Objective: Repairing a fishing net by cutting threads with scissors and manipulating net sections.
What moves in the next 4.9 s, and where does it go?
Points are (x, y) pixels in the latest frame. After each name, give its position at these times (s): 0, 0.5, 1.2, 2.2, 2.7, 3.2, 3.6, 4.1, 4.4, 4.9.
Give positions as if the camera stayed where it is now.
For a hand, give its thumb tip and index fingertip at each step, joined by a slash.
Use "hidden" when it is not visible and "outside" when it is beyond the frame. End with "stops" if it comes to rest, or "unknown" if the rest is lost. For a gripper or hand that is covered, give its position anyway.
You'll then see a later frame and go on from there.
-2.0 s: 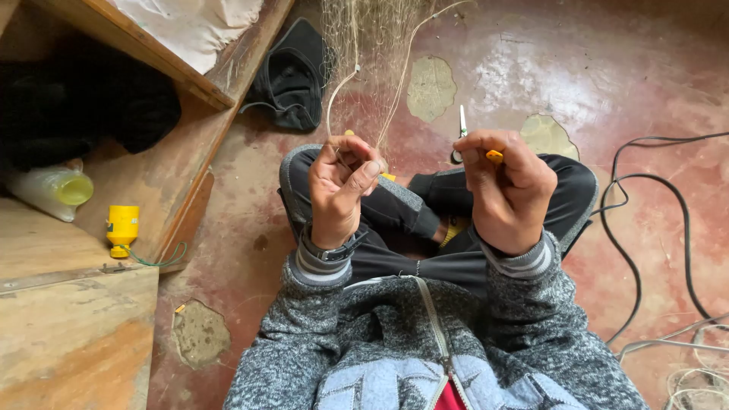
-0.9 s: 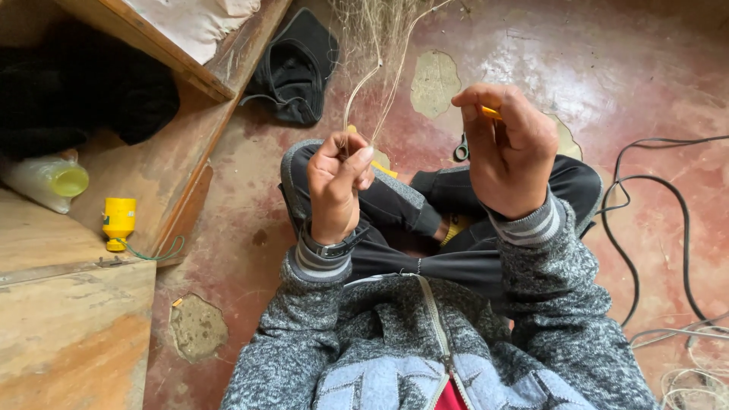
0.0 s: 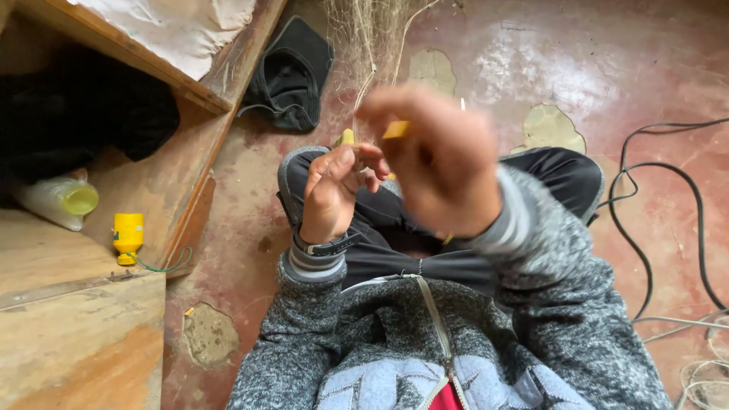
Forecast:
yellow netting needle: (396, 130) (340, 231) (434, 127) (291, 130) (349, 123) (361, 117) (340, 134) (379, 147) (386, 139) (396, 126)
translucent fishing net: (367, 55) (368, 55) (343, 49) (324, 34) (326, 46) (340, 42) (351, 41) (345, 38) (346, 41) (350, 44)
left hand: (350, 154)/(379, 156) (356, 153)/(370, 149) (330, 153)/(332, 154) (307, 143)/(316, 130) (310, 136)/(315, 141) (319, 128)/(328, 129) (330, 127)/(338, 128) (337, 125)/(341, 129) (333, 129)/(336, 128) (335, 133)/(339, 132)
right hand: (423, 132)/(367, 120) (343, 217)/(318, 206) (412, 116)/(386, 119) (264, 143)/(273, 141) (357, 107)/(337, 112) (342, 112)/(337, 102) (343, 124)/(332, 113) (370, 128)/(370, 126) (385, 147)/(377, 156) (407, 119)/(388, 121)

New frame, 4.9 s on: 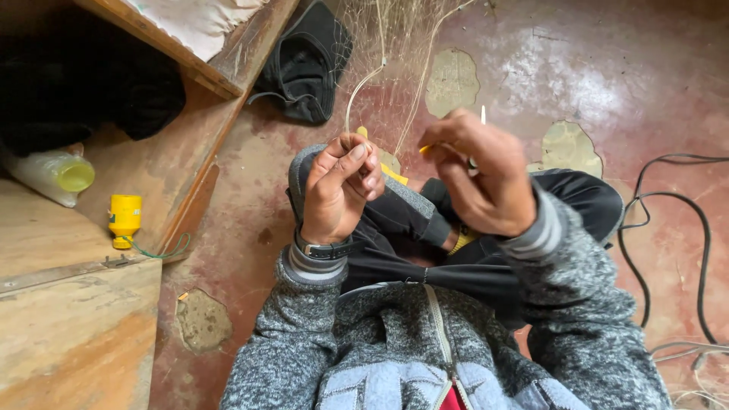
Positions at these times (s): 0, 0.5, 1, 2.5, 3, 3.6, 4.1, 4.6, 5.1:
black-handled scissors: (483, 116) (483, 116) (483, 116) (483, 116) (483, 116) (490, 123) (487, 122) (467, 128) (411, 193)
yellow netting needle: (426, 149) (431, 171) (471, 159) (465, 269) (494, 311) (535, 370) stops
translucent fishing net: (390, 59) (382, 60) (382, 68) (392, 60) (381, 44) (382, 32) (375, 34) (373, 31) (400, 40)
left hand: (362, 152)/(367, 152) (355, 151)/(360, 149) (354, 157)/(362, 155) (377, 157)/(387, 149) (353, 152)/(362, 134) (353, 124)/(360, 125) (346, 123)/(353, 124) (341, 122)/(349, 125) (371, 129)/(378, 133)
right hand: (446, 151)/(425, 153) (398, 175)/(395, 175) (427, 170)/(430, 152) (447, 251)/(436, 226) (449, 335)/(424, 337) (470, 146)/(487, 144) (481, 144)/(492, 138) (460, 145)/(473, 125) (410, 222)/(407, 187)

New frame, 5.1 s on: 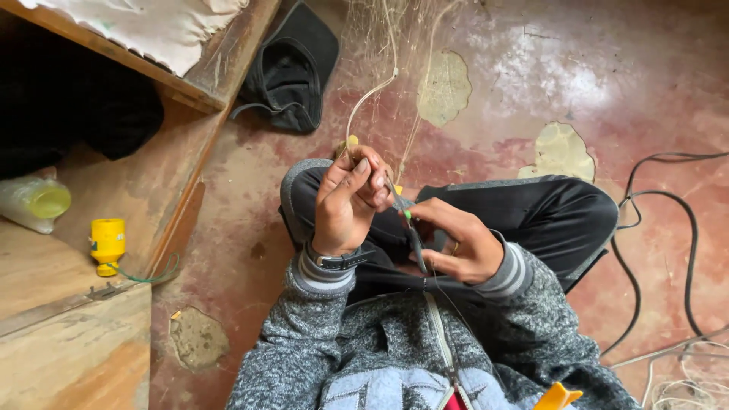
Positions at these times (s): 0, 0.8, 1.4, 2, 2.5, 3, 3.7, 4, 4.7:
black-handled scissors: (409, 222) (419, 240) (424, 244) (424, 248) (427, 249) (428, 252) (429, 255) (423, 260) (426, 261)
translucent fishing net: (394, 68) (396, 75) (392, 81) (386, 87) (394, 96) (393, 102) (394, 118) stops
left hand: (366, 161)/(373, 164) (376, 170)/(384, 173) (375, 175)/(385, 175) (374, 181)/(384, 181) (379, 184)/(389, 181) (381, 191)/(389, 186) (388, 202)/(396, 201) (384, 202)/(392, 202) (384, 202)/(389, 202)
right hand: (410, 253)/(405, 216) (429, 279)/(409, 241) (445, 284)/(414, 245) (452, 286)/(409, 250) (454, 285)/(413, 248) (455, 287)/(416, 253) (452, 291)/(417, 260) (444, 298)/(412, 263) (448, 299)/(416, 262)

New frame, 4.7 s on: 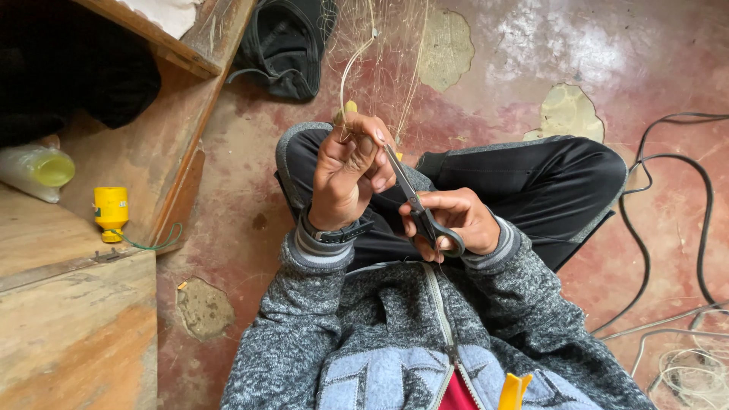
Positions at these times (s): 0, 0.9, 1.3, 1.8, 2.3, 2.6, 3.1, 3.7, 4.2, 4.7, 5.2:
black-handled scissors: (418, 210) (428, 211) (429, 207) (427, 202) (427, 201) (428, 202) (425, 205) (427, 205) (477, 106) (464, 124) (464, 124)
yellow netting needle: (514, 392) (514, 392) (514, 392) (514, 392) (514, 392) (514, 392) (514, 392) (514, 392) (514, 392) (514, 392) (494, 344)
translucent fishing net: (379, 51) (391, 46) (389, 48) (388, 50) (388, 50) (387, 50) (388, 49) (389, 49) (372, 43) (346, 23) (351, 17)
left hand: (370, 138)/(376, 140) (379, 131)/(387, 129) (379, 127)/(387, 126) (377, 130)/(385, 129) (377, 129)/(385, 128) (376, 132)/(385, 131) (376, 130)/(385, 131) (376, 134)/(385, 132) (367, 134)/(375, 132) (329, 126)/(342, 127) (332, 129)/(338, 137)
right hand: (440, 246)/(408, 210) (451, 246)/(416, 208) (454, 243)/(422, 205) (450, 237)/(420, 199) (450, 238)/(418, 200) (449, 238)/(417, 202) (442, 240)/(416, 202) (450, 241)/(421, 204) (474, 130)/(477, 89) (446, 99)/(445, 67) (511, 373)/(504, 348)

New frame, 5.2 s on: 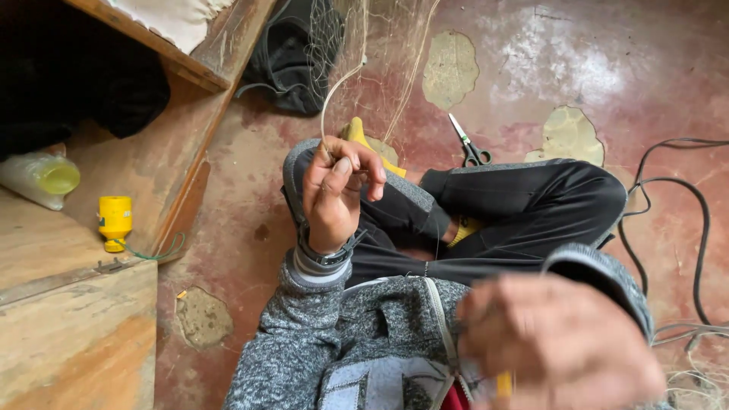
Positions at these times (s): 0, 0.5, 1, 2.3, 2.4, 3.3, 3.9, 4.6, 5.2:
yellow netting needle: (503, 385) (416, 113) (413, 126) (282, 367) (326, 335) (421, 172) (529, 101) (495, 212) (498, 229)
translucent fishing net: (370, 59) (370, 63) (372, 58) (398, 53) (398, 53) (396, 58) (379, 67) (378, 68) (367, 74)
left hand: (347, 163)/(352, 170) (361, 168)/(369, 172) (359, 167)/(366, 173) (386, 175)/(392, 178) (384, 174)/(386, 179) (388, 174)/(393, 172) (377, 176)/(380, 179) (376, 153)/(382, 146) (364, 151)/(370, 148)
right hand: outside/(517, 395) (445, 108)/(424, 104) (432, 122)/(417, 120) (313, 371)/(282, 349) (364, 353)/(326, 316) (411, 180)/(415, 164) (530, 128)/(540, 115) (455, 198)/(445, 193) (456, 215)/(438, 208)

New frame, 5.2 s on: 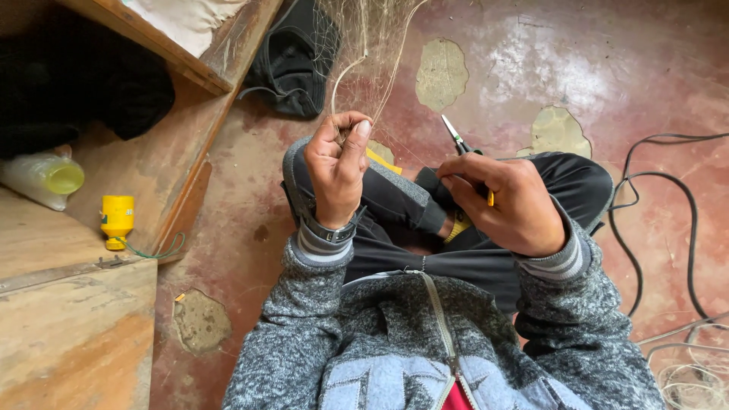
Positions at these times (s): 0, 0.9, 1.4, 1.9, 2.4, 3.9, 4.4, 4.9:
yellow netting needle: (491, 198) (437, 242) (385, 254) (389, 263) (389, 267) (396, 255) (504, 95) (437, 86)
translucent fishing net: (364, 50) (370, 55) (381, 54) (385, 56) (387, 56) (371, 49) (366, 52) (365, 42)
left hand: (363, 124)/(368, 122) (359, 128)/(371, 127) (360, 133)/(365, 144) (367, 134)/(387, 142) (375, 131)/(387, 137) (377, 151)/(373, 139) (350, 135)/(356, 144) (352, 122)/(361, 133)
right hand: (451, 180)/(434, 172) (411, 218)/(390, 213) (381, 220)/(360, 211) (380, 226)/(366, 224) (381, 229)/(370, 227) (364, 225)/(341, 214) (460, 94)/(455, 109) (422, 87)/(415, 70)

